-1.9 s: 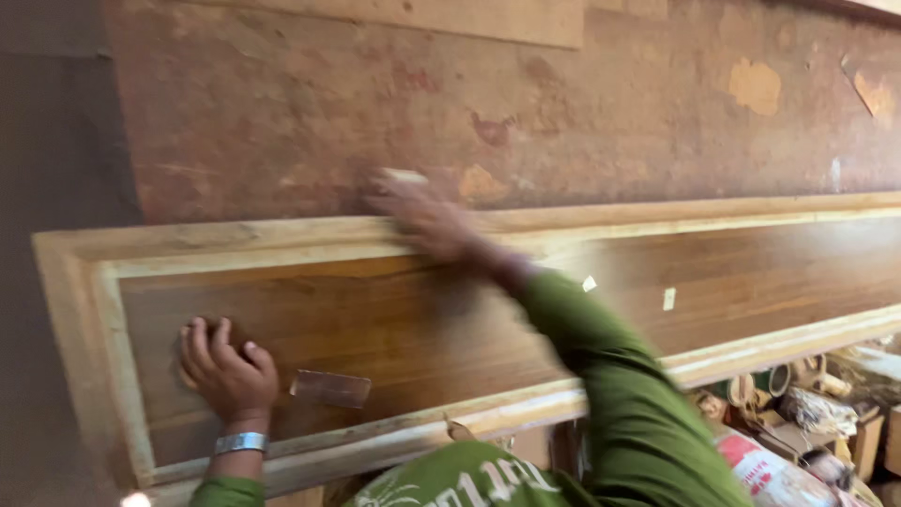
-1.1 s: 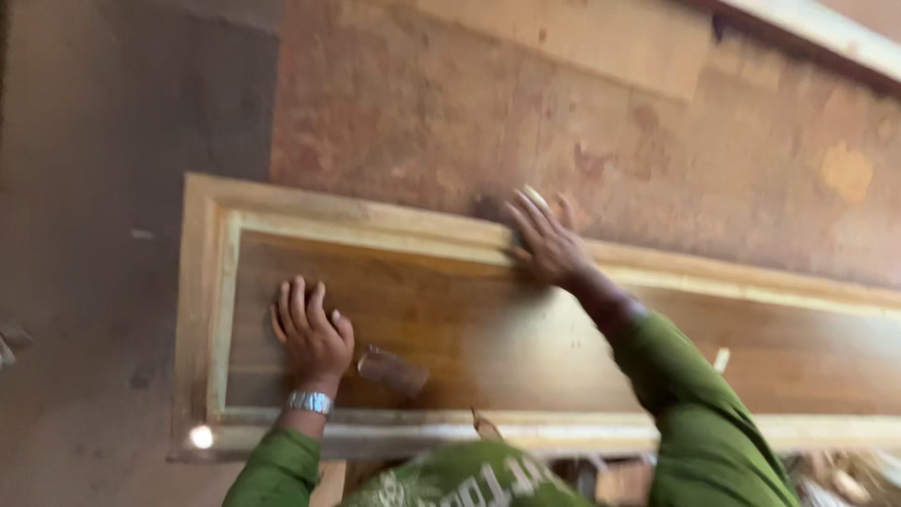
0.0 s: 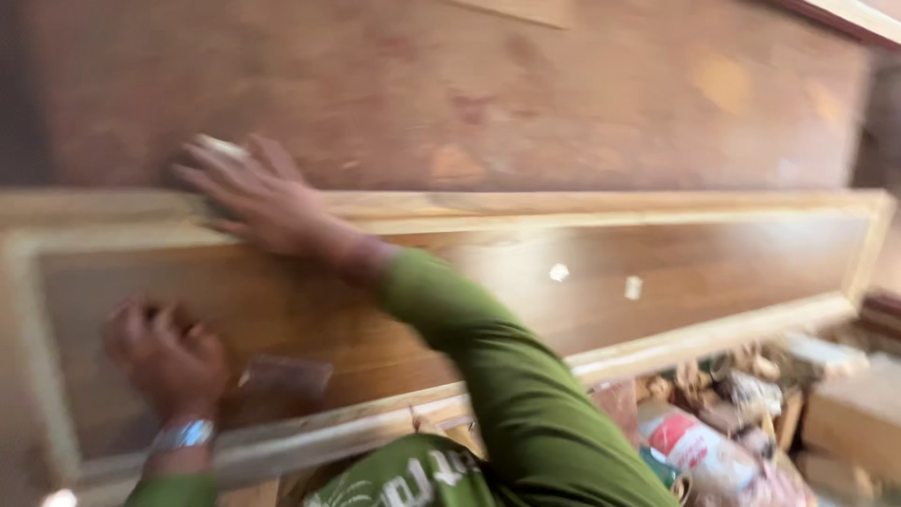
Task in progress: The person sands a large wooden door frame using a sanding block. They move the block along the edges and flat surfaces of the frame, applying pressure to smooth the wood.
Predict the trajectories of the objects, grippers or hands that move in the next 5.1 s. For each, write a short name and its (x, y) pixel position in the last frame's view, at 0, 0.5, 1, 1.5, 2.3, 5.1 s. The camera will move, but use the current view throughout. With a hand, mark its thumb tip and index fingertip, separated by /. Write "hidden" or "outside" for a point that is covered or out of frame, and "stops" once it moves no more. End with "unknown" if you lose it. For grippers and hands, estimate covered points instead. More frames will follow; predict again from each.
dark sanding block: (210, 210) hidden hidden hidden hidden (757, 209)
left hand: (198, 331)/(176, 311) (267, 321)/(244, 300) (470, 283)/(447, 256) (468, 279)/(451, 253) (474, 274)/(453, 250) unknown
right hand: (216, 227)/(183, 162) (348, 198)/(340, 150) (639, 219)/(636, 183) (630, 222)/(631, 183) (442, 223)/(433, 215) (736, 215)/(737, 182)

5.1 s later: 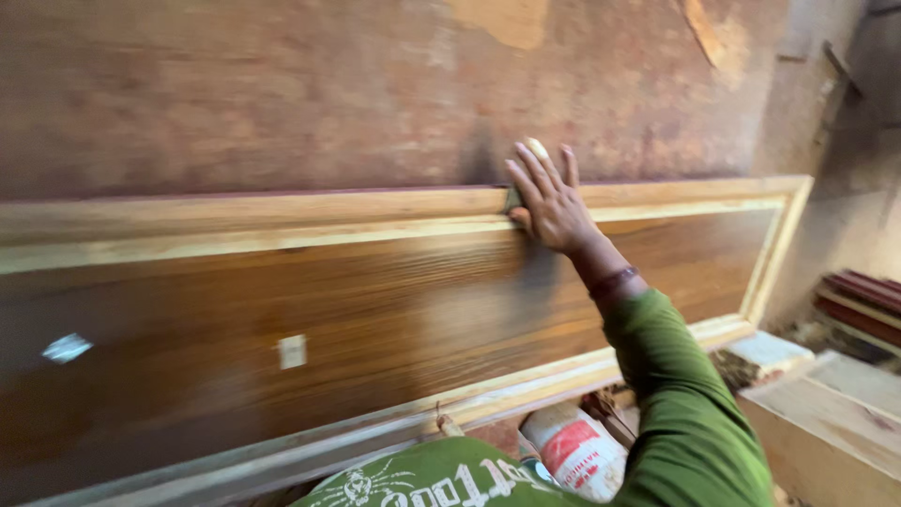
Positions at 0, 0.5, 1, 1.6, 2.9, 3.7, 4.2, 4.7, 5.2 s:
dark sanding block: (514, 201) hidden hidden (341, 217) (394, 194) (538, 228) (644, 209) (656, 190) (631, 208)
right hand: (486, 211)/(474, 154) outside outside (340, 192)/(363, 165) (591, 356)/(629, 365) stops

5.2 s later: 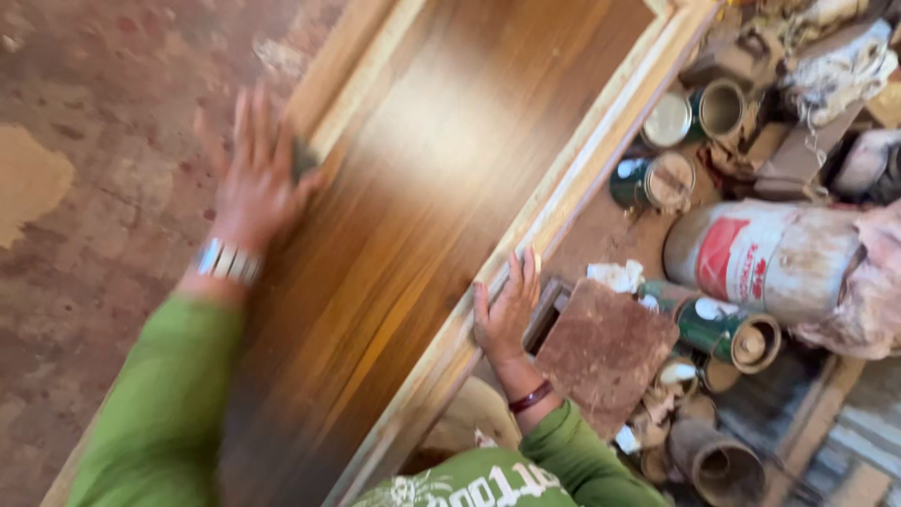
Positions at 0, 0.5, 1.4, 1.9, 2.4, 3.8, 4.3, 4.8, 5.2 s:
dark sanding block: (303, 158) (280, 192) (256, 146) (270, 134) (283, 121) (255, 194) (223, 237) (189, 285) (134, 395)
left hand: (323, 168)/(275, 103) (317, 192)/(262, 124) (269, 150)/(250, 139) (296, 125)/(259, 122) (300, 114)/(263, 103) (271, 203)/(230, 144) (136, 414)/(102, 371) (218, 284)/(171, 225) (162, 383)/(111, 389)
right hand: (475, 281)/(512, 251) (478, 282)/(517, 254) (480, 281)/(513, 255) (480, 283)/(507, 256) (484, 280)/(509, 253) (486, 284)/(503, 257) (487, 283)/(505, 257) (491, 279)/(509, 255) (494, 276)/(504, 256)

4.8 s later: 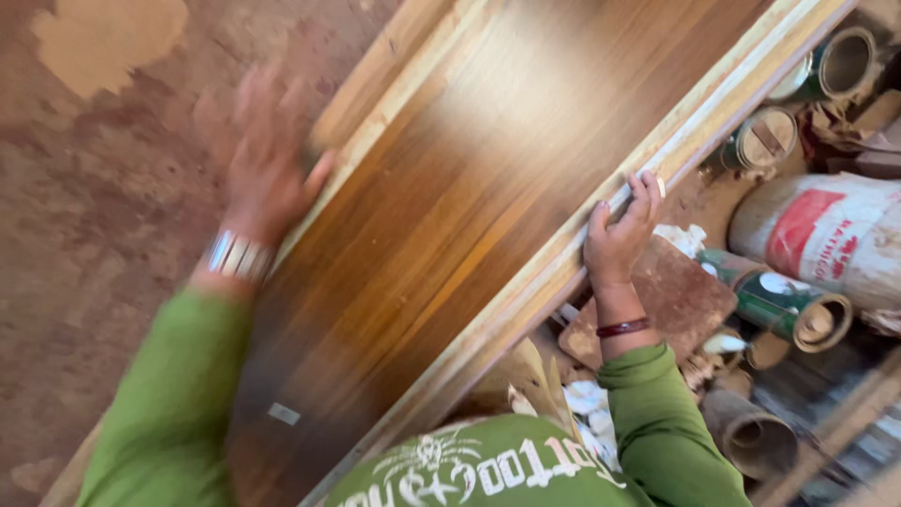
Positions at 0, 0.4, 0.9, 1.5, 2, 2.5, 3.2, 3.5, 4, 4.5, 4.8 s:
dark sanding block: (311, 155) (234, 271) (213, 318) (318, 169) (301, 191) outside outside outside outside outside (609, 31)
left hand: (340, 159)/(299, 85) (259, 264)/(214, 261) (217, 317)/(202, 312) (321, 173)/(306, 179) (302, 193)/(288, 199) outside outside outside outside outside (604, 10)/outside
right hand: (602, 204)/(630, 178) (605, 201)/(623, 180) (605, 202)/(622, 182) (610, 203)/(623, 182) (604, 204)/(618, 183) (597, 212)/(621, 183) (740, 62)/(789, 18) (733, 72)/(768, 29) (734, 74)/(765, 32) (746, 64)/(786, 18) (642, 73)/(657, 13)

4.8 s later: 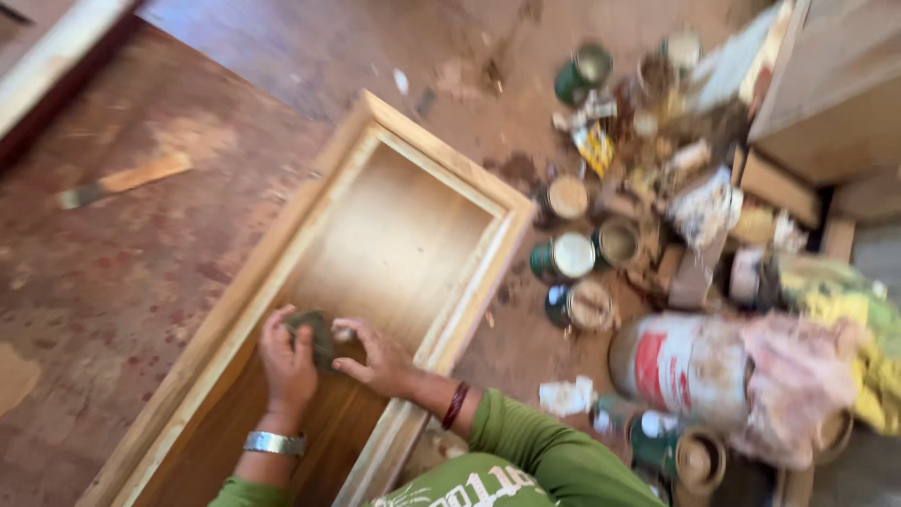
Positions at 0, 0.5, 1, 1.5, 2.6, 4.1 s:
dark sanding block: (314, 339) (385, 263) (338, 142) (298, 228) hidden (417, 133)
left hand: (307, 328)/(301, 315) (287, 367)/(275, 360) (297, 376)/(284, 369) (296, 381)/(283, 371) (299, 373)/(285, 363) (285, 359)/(278, 356)
right hand: (341, 360)/(341, 324) (388, 252)/(373, 241) (324, 124)/(332, 121) (230, 255)/(211, 207) (213, 298)/(193, 253) (405, 137)/(418, 128)

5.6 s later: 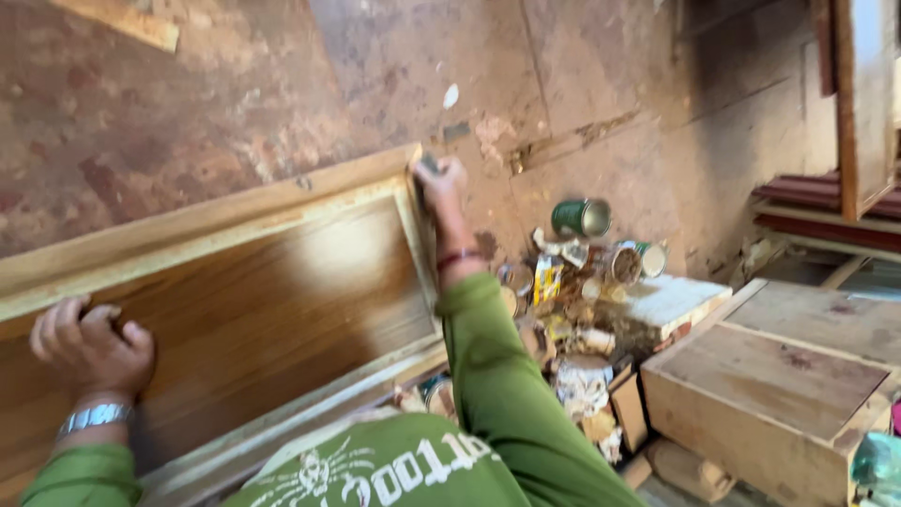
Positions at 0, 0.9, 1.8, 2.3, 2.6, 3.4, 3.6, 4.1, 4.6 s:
dark sanding block: (427, 173) (432, 171) (429, 174) (423, 175) (423, 171) (440, 199) (425, 219) (416, 211) (408, 183)
right hand: (407, 156)/(430, 163) (421, 152)/(439, 160) (419, 158)/(427, 164) (411, 164)/(421, 177) (411, 160)/(422, 170) (427, 187)/(440, 190) (422, 216)/(432, 217) (408, 189)/(418, 192) (409, 188)/(417, 188)

